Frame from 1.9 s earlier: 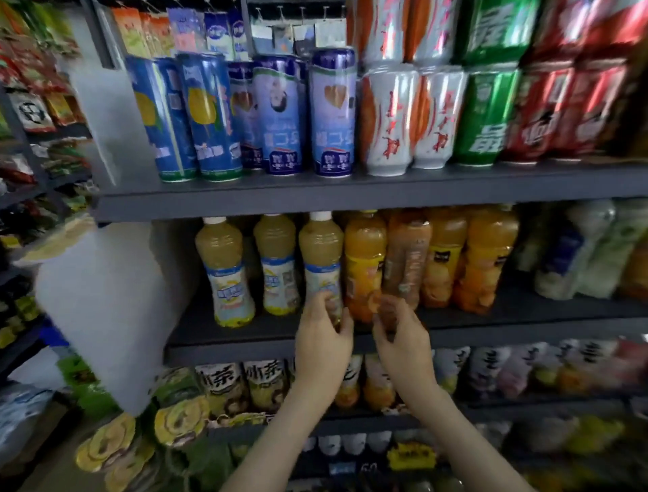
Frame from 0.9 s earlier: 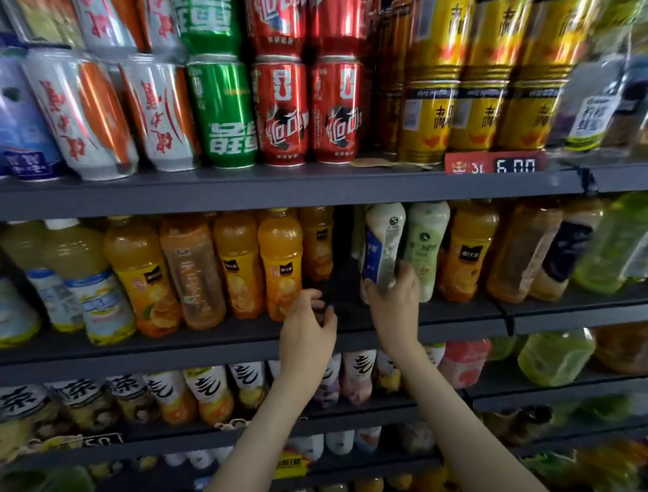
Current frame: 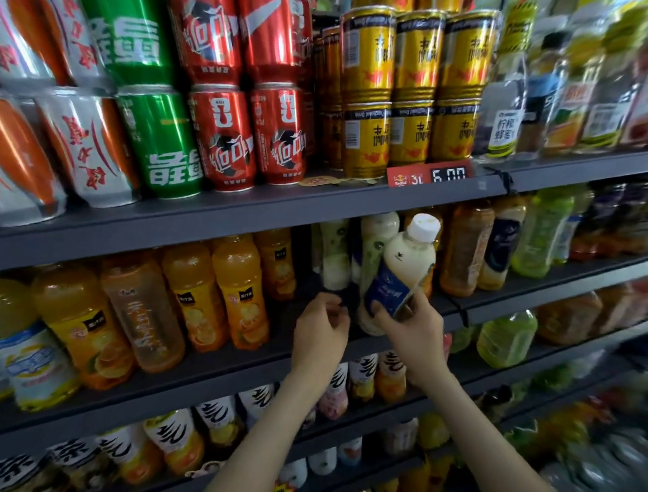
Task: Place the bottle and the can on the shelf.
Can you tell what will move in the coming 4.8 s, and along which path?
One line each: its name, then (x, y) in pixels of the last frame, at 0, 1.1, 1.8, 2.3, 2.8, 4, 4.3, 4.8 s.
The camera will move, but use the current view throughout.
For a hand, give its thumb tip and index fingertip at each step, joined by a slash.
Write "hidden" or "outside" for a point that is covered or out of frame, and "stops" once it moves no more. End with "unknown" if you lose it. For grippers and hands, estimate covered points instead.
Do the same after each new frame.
white milk tea bottle with blue label: (399, 276) (415, 267) (384, 260) stops
pale green milk tea bottle: (376, 249) (343, 270) (344, 266) (348, 266) (351, 271) stops
orange juice bottle with yellow cap: (425, 266) (425, 266) (425, 266) (418, 252) (360, 282) (276, 286) stops
left hand: (342, 307)/(340, 299) (360, 267)/(332, 265) (368, 269)/(328, 269) (380, 300)/(350, 280) (318, 321)/(298, 308) (411, 292)/(400, 276) (479, 264)/(453, 251) (480, 262)/(456, 250)
right hand: (374, 305)/(388, 285) (404, 297)/(415, 268) (412, 274)/(417, 252) (410, 266)/(429, 253) (351, 316)/(360, 288) (423, 289)/(420, 275) (511, 257)/(525, 242) (493, 254)/(503, 240)

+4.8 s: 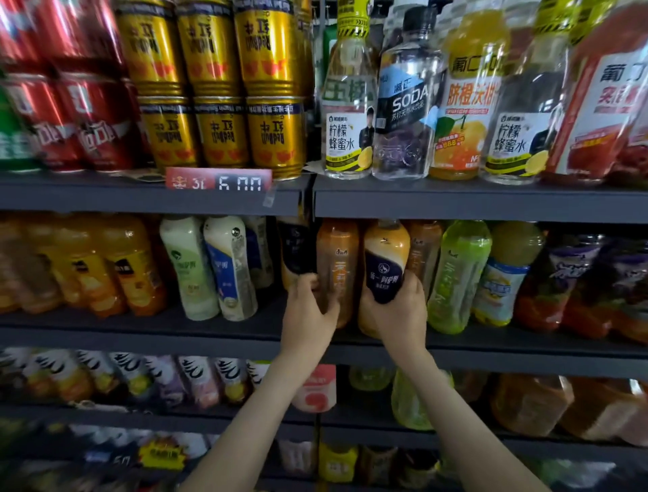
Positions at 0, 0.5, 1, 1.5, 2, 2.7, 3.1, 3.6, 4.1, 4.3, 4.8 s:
tan milk tea bottle with navy label: (384, 276) (298, 286) (274, 265) (272, 271) stops
yellow drink bottle with white cap and blue label: (504, 274) (504, 274) (504, 274) (504, 274) (504, 274) (508, 272) (502, 272) (535, 312) (326, 379) (184, 408) outside
left hand: (336, 293)/(317, 273) (259, 305)/(252, 288) (257, 301)/(251, 284) (322, 312)/(320, 293) (459, 301)/(428, 277) (486, 284)/(441, 275) (467, 298)/(438, 277) (463, 333)/(455, 312) (307, 427)/(298, 395) (168, 465)/(163, 434) outside
right hand: (365, 288)/(394, 274) (284, 313)/(306, 291) (260, 283)/(295, 263) (332, 309)/(331, 291) (508, 308)/(523, 291) (493, 309)/(523, 278) (483, 290)/(518, 275) (500, 336)/(526, 315) (302, 423)/(321, 384) (160, 465)/(185, 414) outside

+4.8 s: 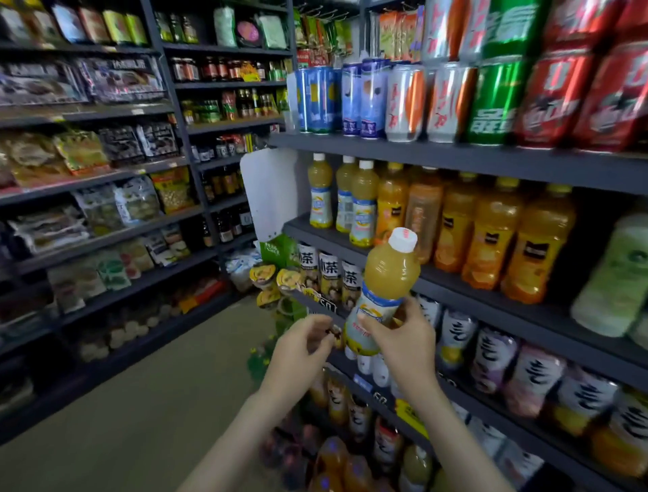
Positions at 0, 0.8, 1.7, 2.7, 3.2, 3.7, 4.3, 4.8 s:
yellow drink bottle with white cap and blue label: (382, 290) (319, 208) (418, 242) (388, 216) (392, 211) (386, 205) stops
orange juice bottle with yellow cap: (391, 203) (391, 203) (388, 203) (325, 207) (329, 204) (359, 224) (460, 261) (456, 239)
left hand: (331, 334)/(334, 320) (300, 220)/(304, 216) (398, 227)/(377, 203) (338, 227)/(329, 211) (338, 225)/(333, 208) (360, 250)/(365, 229) (407, 240)/(403, 224) (433, 234)/(407, 211)
right hand: (361, 313)/(382, 293) (302, 230)/(314, 218) (395, 254)/(420, 248) (370, 229)/(398, 220) (374, 226)/(406, 217) (343, 242)/(372, 230) (438, 269)/(465, 269) (436, 249)/(466, 242)

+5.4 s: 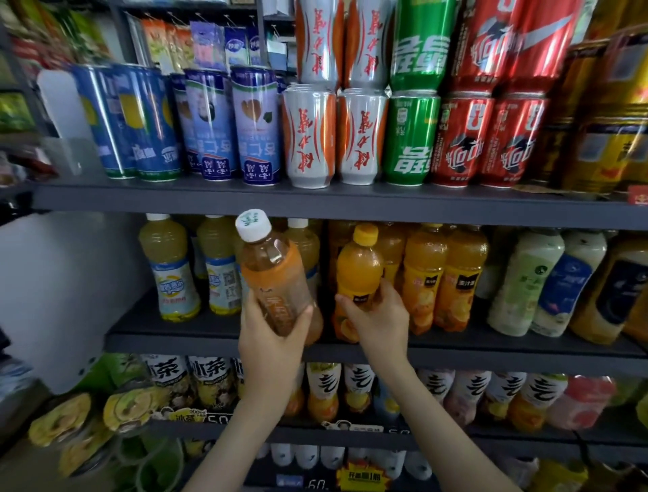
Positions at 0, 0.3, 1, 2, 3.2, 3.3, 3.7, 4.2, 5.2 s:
orange juice bottle with yellow cap: (358, 282) (341, 273) (346, 275) hidden hidden hidden hidden hidden hidden
amber tea bottle with white cap: (278, 279) (270, 286) (405, 327) outside outside outside outside outside hidden
left hand: (310, 306)/(268, 281) (299, 313)/(258, 284) (415, 370)/(399, 339) outside outside outside outside outside outside
right hand: (339, 292)/(365, 280) (324, 282)/(356, 270) (378, 365)/(401, 332) outside outside outside outside outside outside

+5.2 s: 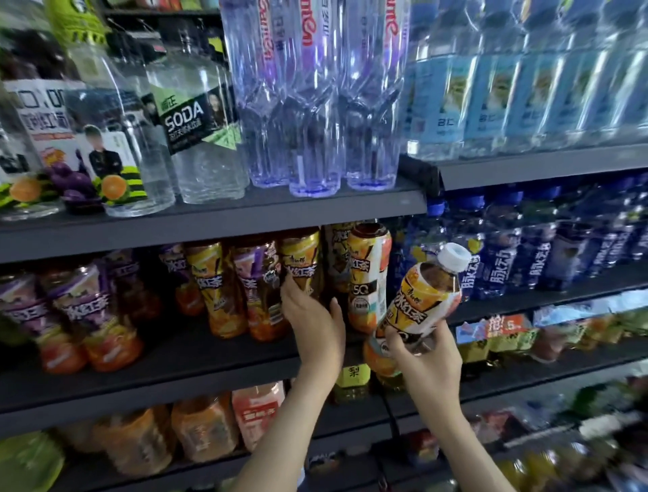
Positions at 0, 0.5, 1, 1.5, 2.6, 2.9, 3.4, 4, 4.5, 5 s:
iced tea bottle with white cap: (415, 307) (406, 305) (329, 288) (309, 279) (309, 272) stops
iced tea bottle with yellow cap: (302, 272) (317, 276) (250, 307) (220, 311) (271, 321) (287, 321) (326, 315) (297, 303) (257, 286) (256, 289)
iced tea bottle with purple cap: (260, 287) (260, 287) (260, 287) (260, 287) (260, 287) (260, 287) (260, 278) (187, 321) (141, 318) (160, 296)
left hand: (333, 296)/(285, 274) (335, 300)/(301, 283) (282, 332)/(245, 318) (249, 348)/(216, 326) (210, 327)/(201, 305) (237, 319)/(225, 296) (277, 295)/(234, 276) (217, 347)/(186, 321) (169, 341)/(135, 320) (184, 307)/(145, 293)
right hand: (387, 330)/(405, 315) (372, 332)/(392, 318) (309, 314)/(328, 292) (298, 296)/(317, 283) (239, 340)/(264, 321) (261, 342)/(282, 328) (299, 339)/(323, 318) (270, 324)/(294, 300) (241, 296)/(274, 281) (249, 331)/(272, 301)

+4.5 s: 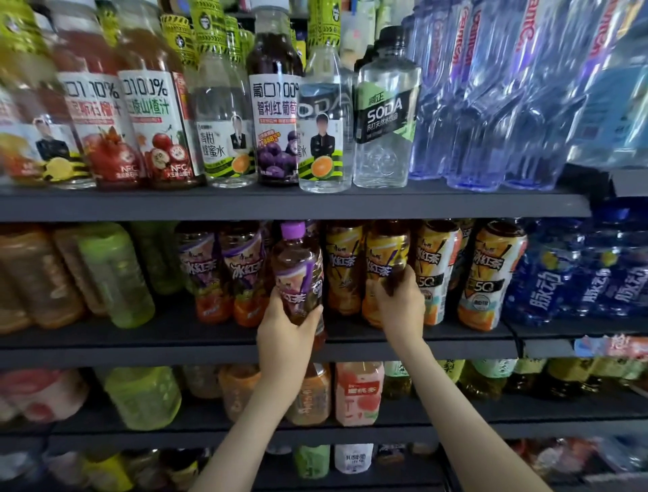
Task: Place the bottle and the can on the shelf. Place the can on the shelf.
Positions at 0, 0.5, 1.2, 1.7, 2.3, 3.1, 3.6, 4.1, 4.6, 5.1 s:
iced tea bottle with purple cap: (298, 283) (300, 268) (305, 275) (305, 275) (305, 275) (305, 275) (305, 275) hidden hidden hidden
blue and lavender almond drink can: outside outside outside outside outside (642, 364) outside outside outside outside
left hand: (319, 306)/(289, 285) (320, 280)/(287, 264) (484, 356)/(481, 334) outside outside outside outside outside outside outside
right hand: (371, 278)/(396, 269) (376, 310)/(398, 286) (515, 351)/(515, 338) outside outside outside outside outside outside outside

